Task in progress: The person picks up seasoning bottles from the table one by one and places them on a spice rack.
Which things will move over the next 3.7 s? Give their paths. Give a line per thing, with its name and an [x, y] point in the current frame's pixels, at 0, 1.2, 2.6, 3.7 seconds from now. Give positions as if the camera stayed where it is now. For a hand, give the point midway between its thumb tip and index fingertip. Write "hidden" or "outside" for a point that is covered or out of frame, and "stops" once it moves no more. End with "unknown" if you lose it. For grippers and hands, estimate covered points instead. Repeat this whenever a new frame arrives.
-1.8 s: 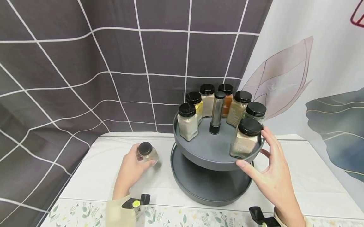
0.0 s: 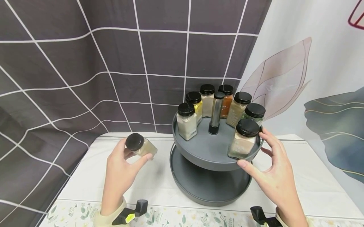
black-lidded glass jar of beige seasoning: [141, 146] [155, 129] [200, 129] [206, 131]
left hand: [146, 147] [162, 131] [208, 130] [211, 133]

